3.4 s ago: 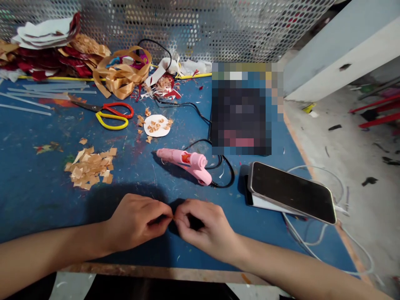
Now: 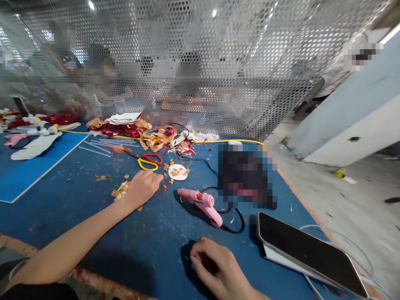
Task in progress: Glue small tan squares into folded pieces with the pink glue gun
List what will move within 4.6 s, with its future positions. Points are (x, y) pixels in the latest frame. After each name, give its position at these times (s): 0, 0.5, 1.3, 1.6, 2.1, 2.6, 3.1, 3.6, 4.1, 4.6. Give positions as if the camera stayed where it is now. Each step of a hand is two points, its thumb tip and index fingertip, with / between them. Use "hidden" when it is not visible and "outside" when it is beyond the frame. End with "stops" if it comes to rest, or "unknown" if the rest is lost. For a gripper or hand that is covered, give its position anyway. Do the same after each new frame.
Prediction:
pink glue gun: (199, 199) (199, 199) (199, 199) (199, 199) (204, 197) (227, 237) (220, 245) (218, 244) (223, 225) (198, 205)
left hand: (158, 180)/(159, 181) (150, 171)/(155, 169) (147, 184)/(146, 184) (150, 182)/(147, 185) (185, 236)/(185, 235) (173, 251)/(179, 239) (173, 253)/(180, 238) (173, 253)/(181, 237) (172, 256)/(181, 238) (172, 251)/(180, 236)
right hand: (195, 254)/(194, 262) (196, 256)/(193, 265) (199, 248)/(198, 255) (220, 239)/(218, 244) (215, 214)/(215, 205) (222, 227)/(229, 234) (227, 233)/(224, 239) (226, 230)/(223, 238) (222, 216)/(234, 224) (201, 215)/(205, 207)

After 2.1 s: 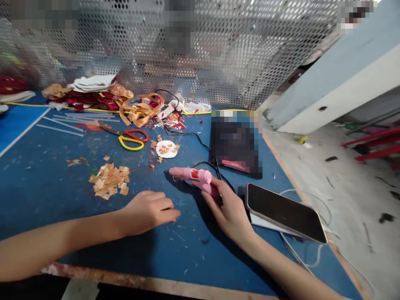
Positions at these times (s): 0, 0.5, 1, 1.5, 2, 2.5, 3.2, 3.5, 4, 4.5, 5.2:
pink glue gun: (194, 176) (216, 213) (209, 221) (207, 221) (214, 204) (186, 184) stops
small tan square: hidden (173, 215) (173, 216) (173, 216) (174, 217) (173, 216) (172, 217) (173, 216) (175, 214) (173, 241) (175, 243)
small tan square: hidden (165, 213) (165, 214) (165, 214) (164, 214) (163, 214) (164, 214) (163, 213) (155, 209) stops
left hand: (175, 218)/(175, 216) (162, 235)/(168, 221) (163, 236)/(169, 219) (163, 235)/(170, 218) (163, 237)/(171, 219) (162, 234)/(169, 218) (160, 233)/(171, 218) (161, 231)/(169, 217) (159, 217)/(151, 215) (168, 230)/(173, 232) (166, 240)/(174, 247)
right hand: (206, 192)/(205, 183) (213, 205)/(221, 211) (218, 210)/(215, 217) (217, 208)/(215, 216) (215, 196)/(227, 202) (192, 195)/(195, 186) (181, 214)/(181, 219) (184, 212)/(183, 220) (186, 216)/(185, 225) (187, 236)/(188, 248) (186, 237)/(186, 247)

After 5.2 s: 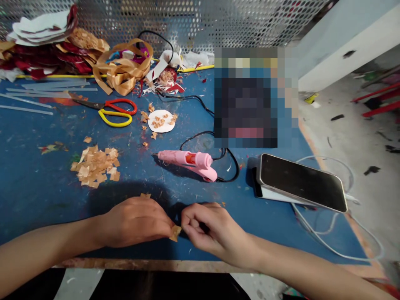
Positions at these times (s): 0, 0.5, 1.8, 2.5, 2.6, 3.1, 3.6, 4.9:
small tan square: (176, 232) (179, 230) (180, 230) (180, 228) (180, 228) (180, 230) (177, 228) (182, 216)
left hand: (164, 234)/(174, 238) (172, 234)/(177, 235) (171, 237)/(180, 237) (176, 233)/(183, 235) (177, 235)/(183, 236) (175, 230)/(177, 232) (168, 227)/(172, 221) (170, 216)/(164, 219)
right hand: (188, 222)/(188, 234) (188, 228)/(189, 233) (188, 233)/(183, 240) (186, 232)/(183, 238) (187, 233)/(184, 238) (188, 232)/(198, 239) (187, 232)/(188, 239) (193, 214)/(189, 219)

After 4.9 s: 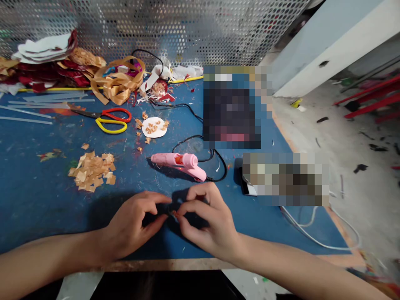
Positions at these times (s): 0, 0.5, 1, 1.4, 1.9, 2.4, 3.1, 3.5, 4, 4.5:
small tan square: (174, 214) (172, 216) (170, 217) (170, 220) (172, 219) (146, 139) (147, 138) (145, 141) stops
left hand: (162, 215)/(156, 216) (164, 212)/(154, 214) (164, 213)/(155, 214) (163, 218)/(157, 222) (163, 214)/(155, 219) (144, 137)/(137, 132) (141, 132)/(143, 135) (141, 124)/(144, 118) (177, 189)/(183, 183) (169, 181)/(175, 186)
right hand: (183, 211)/(180, 216) (178, 213)/(176, 217) (178, 214)/(176, 218) (178, 218)/(175, 221) (179, 218)/(176, 217) (183, 215)/(177, 214) (183, 214)/(179, 213) (186, 212)/(181, 210) (194, 216)/(189, 208) (203, 201)/(213, 192)

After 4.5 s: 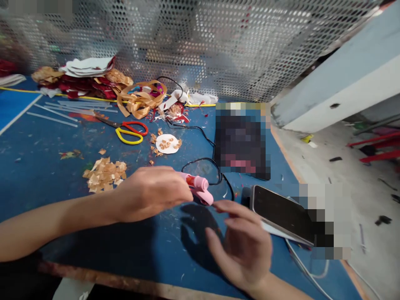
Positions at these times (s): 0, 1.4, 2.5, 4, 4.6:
pink glue gun: (191, 182) (231, 214) (204, 227) (184, 188) (184, 188)
small tan square: hidden (169, 222) (168, 221) (168, 223) (176, 218)
left hand: (184, 200)/(188, 206) (160, 227)/(161, 224) (153, 228)/(166, 223) (151, 229)/(166, 224) (165, 231)/(165, 224)
right hand: (211, 226)/(225, 219) (216, 204)/(225, 208) (216, 212)/(210, 218) (185, 227)/(178, 223) (183, 220)/(182, 223)

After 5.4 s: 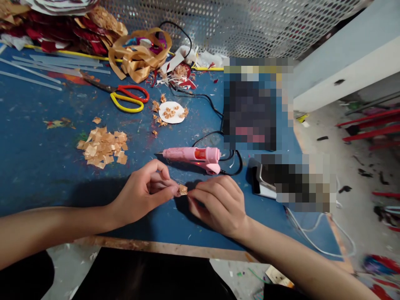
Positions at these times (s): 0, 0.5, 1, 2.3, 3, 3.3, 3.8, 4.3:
small tan square: (182, 191) (180, 192) (181, 193) (183, 191) (182, 196) (182, 202) (180, 207) (179, 206)
left hand: (179, 190)/(166, 182) (179, 191)/(166, 181) (181, 189)/(162, 176) (175, 193)/(169, 187) (177, 198)/(173, 189) (172, 200)/(175, 193) (174, 205)/(172, 213) (172, 204)/(173, 207)
right hand: (187, 194)/(187, 195) (184, 195)/(184, 198) (194, 193)/(191, 198) (187, 193)/(197, 194) (185, 198)/(197, 202) (184, 202)/(193, 207) (194, 215)/(197, 205) (187, 204)/(183, 205)

